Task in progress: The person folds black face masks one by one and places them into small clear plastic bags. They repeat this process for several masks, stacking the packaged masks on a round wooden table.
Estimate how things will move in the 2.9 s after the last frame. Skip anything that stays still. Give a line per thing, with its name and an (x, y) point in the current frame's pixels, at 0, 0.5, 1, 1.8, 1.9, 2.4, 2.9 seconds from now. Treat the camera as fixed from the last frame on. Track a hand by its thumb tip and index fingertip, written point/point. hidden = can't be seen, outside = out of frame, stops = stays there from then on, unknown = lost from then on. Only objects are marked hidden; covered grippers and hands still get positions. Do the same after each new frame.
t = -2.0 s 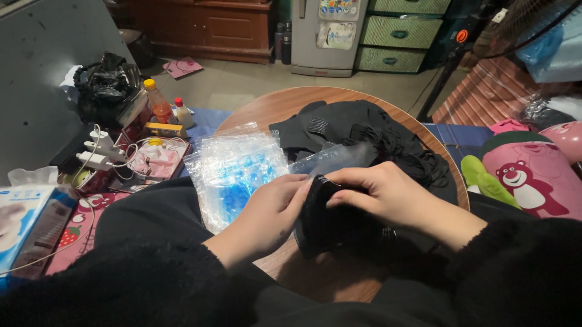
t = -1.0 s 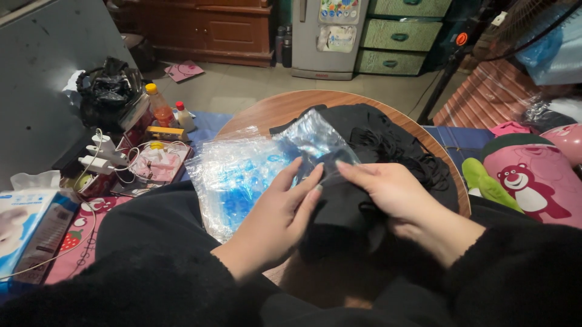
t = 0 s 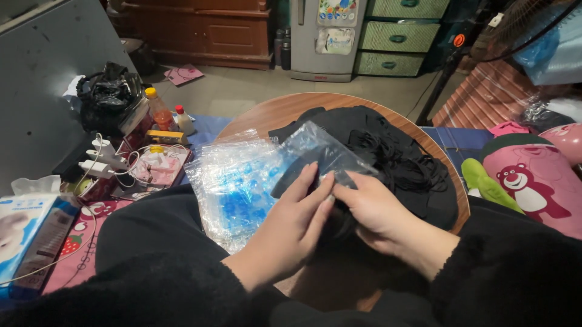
stack of black face masks: (323, 186) (319, 188) (323, 209) (289, 176) (289, 177) (338, 194) (343, 221)
clear plastic bag: (323, 159) (328, 182) (335, 203) (297, 170) (295, 173) (343, 183) (337, 209)
left hand: (327, 210)/(334, 180) (365, 244)/(380, 215) (287, 186)/(277, 175) (262, 170)/(267, 180) (268, 172)/(273, 182) (293, 185)/(303, 200) (326, 232)/(328, 250)
right hand: (331, 185)/(315, 183) (346, 184)/(344, 173) (314, 209)/(320, 189) (375, 144)/(350, 166) (368, 143)/(341, 169) (369, 165)/(366, 163) (373, 162)/(362, 163)

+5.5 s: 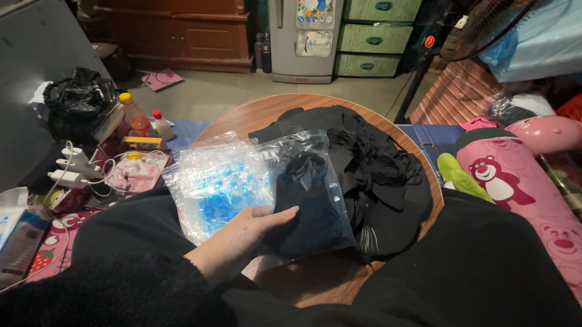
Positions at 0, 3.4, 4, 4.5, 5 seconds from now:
left hand: (291, 210)/(299, 229) (281, 207)/(296, 218) (283, 208)/(298, 222) (280, 205)/(292, 215) (283, 213)/(292, 220)

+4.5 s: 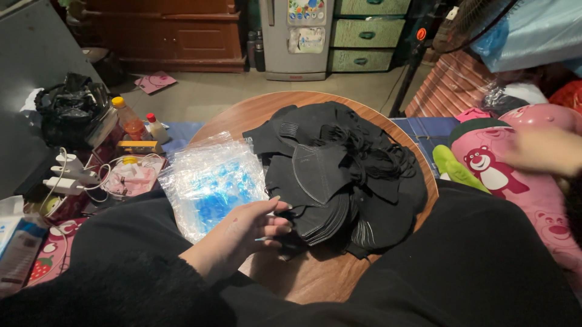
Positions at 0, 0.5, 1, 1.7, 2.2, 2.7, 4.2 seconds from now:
black face mask: (320, 173) (320, 173) (315, 184) (310, 206) (295, 182) (282, 213) (272, 207)
left hand: (273, 198)/(286, 208) (277, 206)/(286, 212) (275, 209)/(280, 215) (279, 214)/(283, 218) (279, 184)/(285, 194) (283, 199)/(306, 208) (271, 188)/(299, 205)
right hand: (491, 135)/(496, 134) (328, 190)/(324, 152) (321, 196)/(328, 168) (307, 217)/(315, 174) (312, 160)/(309, 157) (298, 184)/(292, 185) (350, 127)/(343, 124)

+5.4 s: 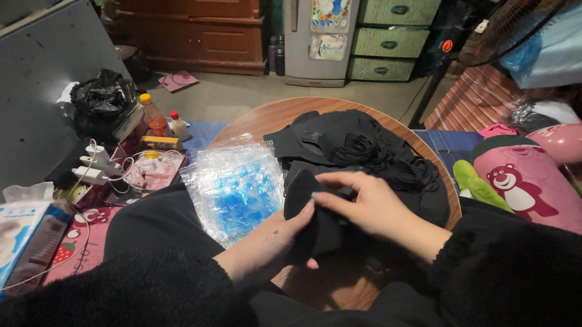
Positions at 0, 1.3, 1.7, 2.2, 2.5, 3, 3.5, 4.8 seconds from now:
black face mask: (307, 216) (315, 224) (313, 220) (300, 211) (285, 201) (293, 212) (308, 214) (278, 195)
black face mask: hidden (331, 181) (338, 178) (357, 142) (322, 191) (315, 204) (318, 209) hidden
left hand: (311, 201)/(328, 217) (309, 213)/(321, 237) (305, 207)/(318, 227) (304, 186)/(314, 213) (305, 179)/(316, 207) (304, 195)/(323, 207) (308, 203)/(328, 225) (261, 165)/(276, 192)
right hand: (322, 202)/(317, 181) (340, 206)/(338, 165) (341, 199)/(340, 167) (380, 110)/(377, 119) (326, 166)/(333, 158) (319, 184)/(325, 189) (315, 193)/(317, 175) (331, 187)/(329, 180)

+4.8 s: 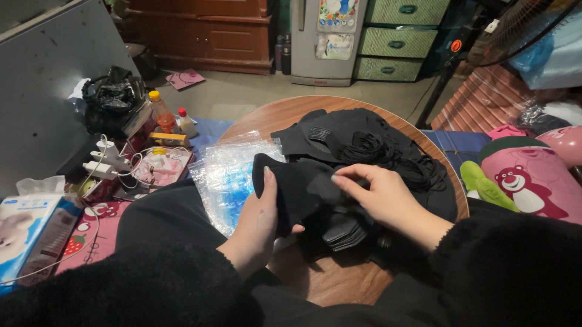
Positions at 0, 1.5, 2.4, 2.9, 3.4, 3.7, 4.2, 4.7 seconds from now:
black face mask: (286, 191) (267, 185) (286, 191) (296, 195) (301, 207) (311, 205) (312, 203) (324, 212)
black face mask: (335, 186) (336, 186) (364, 149) (339, 181) (321, 198) (320, 202) (318, 203) hidden
left hand: (271, 160)/(283, 187) (247, 154)/(266, 180) (280, 161)/(285, 190) (309, 187)/(326, 198) (308, 189)/(324, 197) (314, 193)/(327, 201) (314, 196)/(327, 210) (320, 203)/(323, 209)
right hand: (339, 183)/(337, 177) (359, 196)/(349, 191) (384, 132)/(400, 122) (349, 165)/(347, 152) (337, 189)/(329, 173) (335, 189)/(326, 175) (331, 193)/(324, 180) (315, 203)/(305, 172)

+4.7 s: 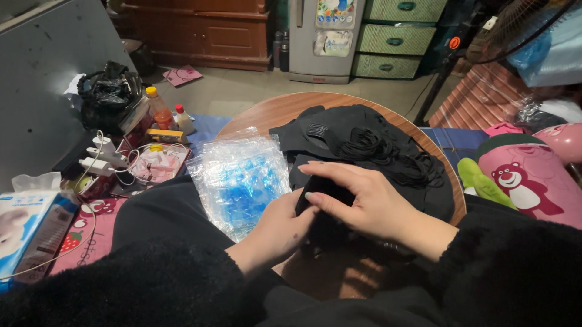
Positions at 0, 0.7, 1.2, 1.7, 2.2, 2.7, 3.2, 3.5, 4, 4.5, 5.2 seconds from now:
black face mask: (323, 209) (324, 209) (275, 184) (274, 186) (275, 185) (286, 189) (295, 191) (295, 191) (296, 194) (310, 202) (322, 202)
black face mask: hidden hidden (330, 182) (329, 181) (337, 163) (370, 148) (343, 176) (332, 178) (318, 185) (317, 200) hidden
left hand: (319, 199)/(322, 205) (314, 208)/(314, 208) (255, 154)/(271, 182) (259, 157)/(272, 182) (259, 155)/(274, 180) (275, 155)/(289, 183) (309, 166)/(324, 196) (310, 185)/(327, 197) (324, 173)/(320, 191) (338, 184)/(330, 202) (309, 207)/(311, 202)
right hand: (314, 200)/(303, 168) (315, 204)/(312, 148) (343, 185)/(344, 174) (336, 197)/(350, 175) (359, 153)/(363, 148) (394, 112)/(401, 113) (348, 142)/(357, 138) (344, 156)/(347, 144) (330, 170)/(326, 149) (321, 185)/(314, 166) (300, 196)/(310, 161)

